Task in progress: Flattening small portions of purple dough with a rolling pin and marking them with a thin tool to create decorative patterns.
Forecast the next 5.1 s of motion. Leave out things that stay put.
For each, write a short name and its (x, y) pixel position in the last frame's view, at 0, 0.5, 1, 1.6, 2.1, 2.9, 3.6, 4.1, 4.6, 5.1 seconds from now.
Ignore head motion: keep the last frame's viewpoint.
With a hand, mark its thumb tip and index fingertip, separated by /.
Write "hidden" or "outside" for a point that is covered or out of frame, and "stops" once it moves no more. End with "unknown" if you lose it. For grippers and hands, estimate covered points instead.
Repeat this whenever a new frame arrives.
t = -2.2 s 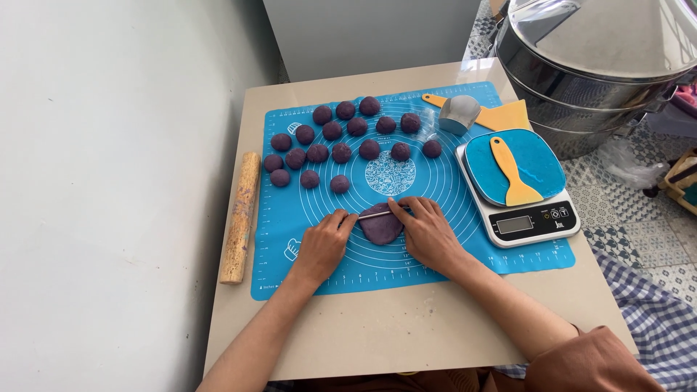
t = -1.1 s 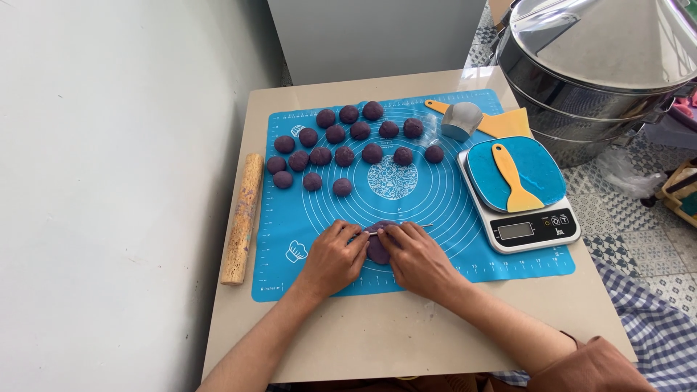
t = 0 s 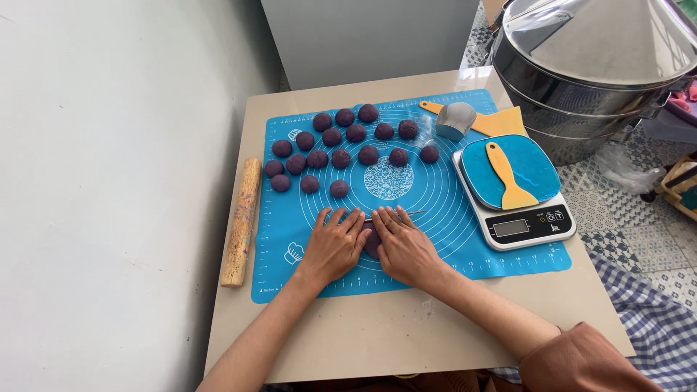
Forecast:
thin metal rod: (371, 220) (369, 220) (370, 219) (368, 219) (372, 225) (375, 220) (370, 211) (369, 205) stops
left hand: (369, 232)/(364, 217) (353, 229)/(359, 215) (347, 229)/(355, 222) (348, 222)/(354, 221) (352, 229)/(360, 227) (348, 230)/(360, 226) (345, 223)/(356, 212) (337, 217)/(348, 211) (333, 218)/(342, 214) (336, 219)/(343, 216)
right hand: (383, 245)/(372, 216) (388, 243)/(374, 214) (385, 240)/(378, 226) (394, 229)/(387, 220) (393, 238)/(380, 229) (374, 252)/(372, 228) (360, 235)/(367, 209) (371, 223)/(367, 197) (380, 231)/(367, 212) (378, 243)/(370, 221)

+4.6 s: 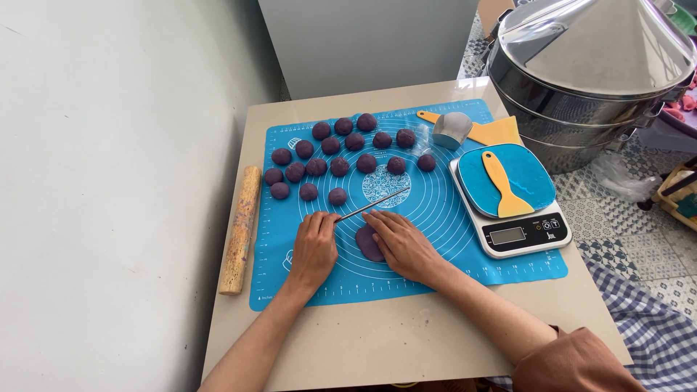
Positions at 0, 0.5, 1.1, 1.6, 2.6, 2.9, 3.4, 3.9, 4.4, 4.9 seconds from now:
flattened purple dough disc: (371, 243) (378, 249) (381, 272) (377, 257) (374, 240) stops
thin metal rod: (363, 210) (364, 211) (365, 212) (366, 211) (374, 237) (374, 237) (373, 226) (371, 222) (368, 222) (368, 234)
left hand: (331, 224)/(340, 220) (335, 225)/(341, 222) (337, 226)/(343, 223) (337, 226)/(343, 223) (347, 240)/(358, 237) (347, 241)/(358, 241) (349, 237)/(356, 226) (338, 237)/(354, 218) (334, 240)/(356, 221) (344, 246)/(364, 232)
right hand: (378, 237)/(365, 218) (376, 249)/(368, 227) (383, 261)/(374, 249) (379, 249)/(374, 236) (410, 235)/(401, 232) (405, 237)/(396, 238) (401, 226)/(395, 228) (402, 223)/(395, 223) (389, 232)/(379, 218) (383, 239)/(373, 233)

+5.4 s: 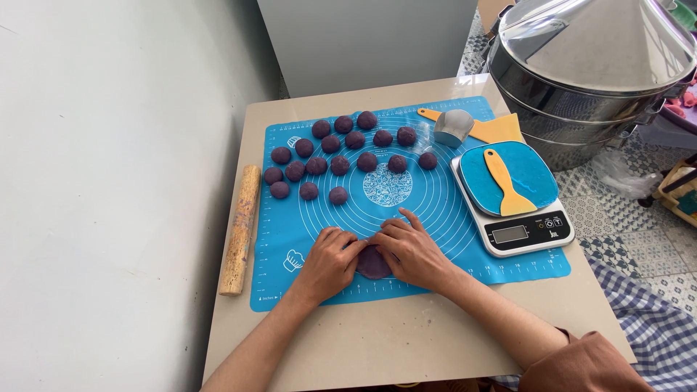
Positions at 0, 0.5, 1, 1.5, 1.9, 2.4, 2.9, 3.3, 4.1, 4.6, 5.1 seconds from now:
flattened purple dough disc: (376, 260) (376, 260) (376, 260) (376, 260) (374, 252) (378, 240) (371, 257) stops
thin metal rod: (369, 243) (369, 243) (366, 232) (362, 230) (355, 232) (357, 208) (361, 233) (365, 241) (365, 232) (362, 229) (367, 238)
left hand: (357, 250)/(367, 244) (364, 262)/(368, 244) (366, 256)/(363, 233) (359, 242)/(357, 223) (340, 237)/(344, 233) (339, 227)/(340, 225) (349, 244)/(351, 240) (352, 248)/(359, 245) (350, 244)/(355, 233) (337, 241)/(349, 229) (345, 246)/(358, 240)
right hand: (379, 248)/(374, 247) (383, 258)/(371, 246) (382, 246)/(367, 229) (388, 241)/(362, 222) (376, 258)/(364, 255) (367, 248)/(357, 232) (401, 221)/(388, 217) (391, 234)/(380, 236) (391, 249)/(369, 230) (391, 241)/(366, 226) (387, 247)/(372, 236)

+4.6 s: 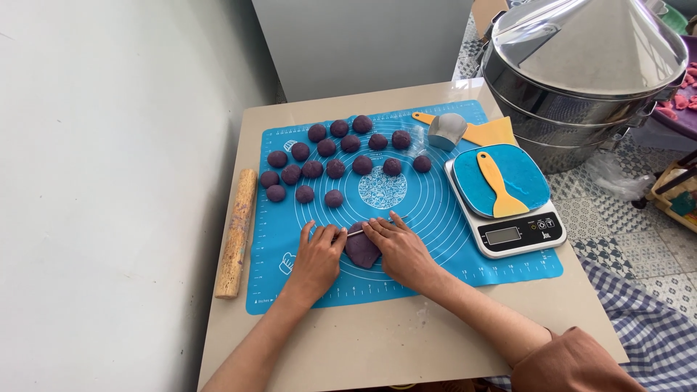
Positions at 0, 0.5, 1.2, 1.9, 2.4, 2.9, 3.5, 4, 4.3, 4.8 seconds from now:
thin metal rod: (358, 232) (363, 241) (367, 247) (367, 243) (363, 234) (364, 229) (364, 242) (367, 248) (366, 246) (365, 236)
left hand: (333, 244)/(346, 231) (341, 249)/(354, 242) (353, 259)/(361, 251) (357, 258)/(361, 245) (361, 252)/(357, 231) (362, 250)/(358, 226) (364, 255)/(358, 242) (362, 262)/(368, 252) (363, 261)/(368, 246) (350, 254)/(363, 232)
right hand: (386, 244)/(362, 228) (383, 249)/(368, 238) (377, 266)/(365, 258) (374, 265)/(363, 245) (383, 251)/(367, 240) (391, 243)/(365, 233) (393, 252)/(371, 246) (392, 265)/(373, 253) (392, 262)/(373, 245) (390, 249)/(372, 232)

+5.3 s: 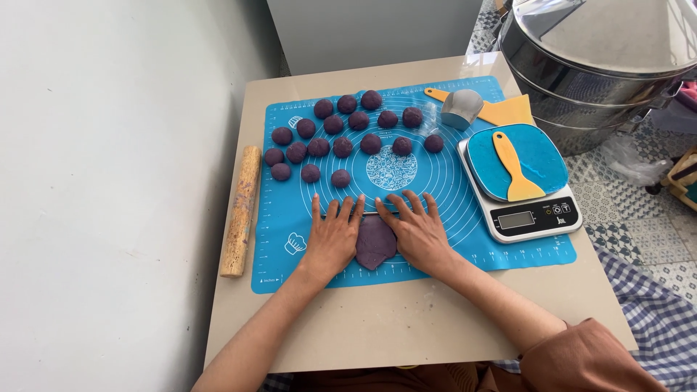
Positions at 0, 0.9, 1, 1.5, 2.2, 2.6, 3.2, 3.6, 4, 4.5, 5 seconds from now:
flattened purple dough disc: (375, 242) (359, 247) (360, 247) (361, 248) (366, 243) (366, 243) (366, 243) (366, 243) (366, 243) (368, 235) (384, 240)
thin metal rod: (368, 213) (361, 209) (362, 215) (357, 219) (363, 238) (363, 239) (363, 231) (364, 218) (364, 210) (361, 203) (367, 204)
left hand: (345, 227)/(363, 199) (339, 223)/(337, 222) (343, 226)/(342, 228) (342, 229)/(341, 230) (352, 243)/(351, 245) (342, 241)/(347, 243) (342, 238)/(350, 233) (342, 225)/(348, 214) (339, 217)/(348, 199) (329, 214)/(339, 206) (342, 216)/(347, 211)
right hand: (403, 221)/(376, 206) (383, 252)/(382, 250) (383, 253)/(381, 251) (380, 256)/(360, 242) (400, 226)/(392, 225) (399, 237)/(390, 243) (395, 231)/(389, 237) (400, 218)/(384, 218) (401, 207)/(381, 203) (385, 219)/(385, 211) (394, 226)/(394, 222)

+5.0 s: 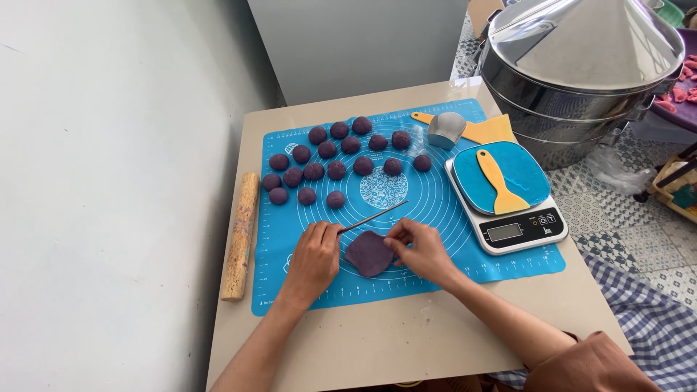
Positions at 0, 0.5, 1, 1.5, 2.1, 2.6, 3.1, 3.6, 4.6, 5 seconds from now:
thin metal rod: (360, 223) (364, 231) (368, 236) (366, 225) (366, 228) (363, 249) (361, 248) (361, 247) (363, 235) (363, 236)
left hand: (337, 236)/(341, 231) (333, 248)/(348, 237) (339, 248)/(354, 241) (339, 244)/(347, 223) (339, 242)/(354, 231) (351, 256)/(352, 250) (348, 254)/(351, 251) (350, 253)/(358, 253) (340, 246)/(356, 234) (357, 255)/(366, 239)
right hand: (387, 244)/(387, 240) (397, 229)/(398, 227) (404, 236)/(393, 237) (399, 227)/(388, 224) (395, 231)/(379, 225) (388, 250)/(375, 247) (384, 261)/(370, 254) (383, 261)/(370, 255) (388, 241)/(368, 230) (386, 246)/(372, 240)

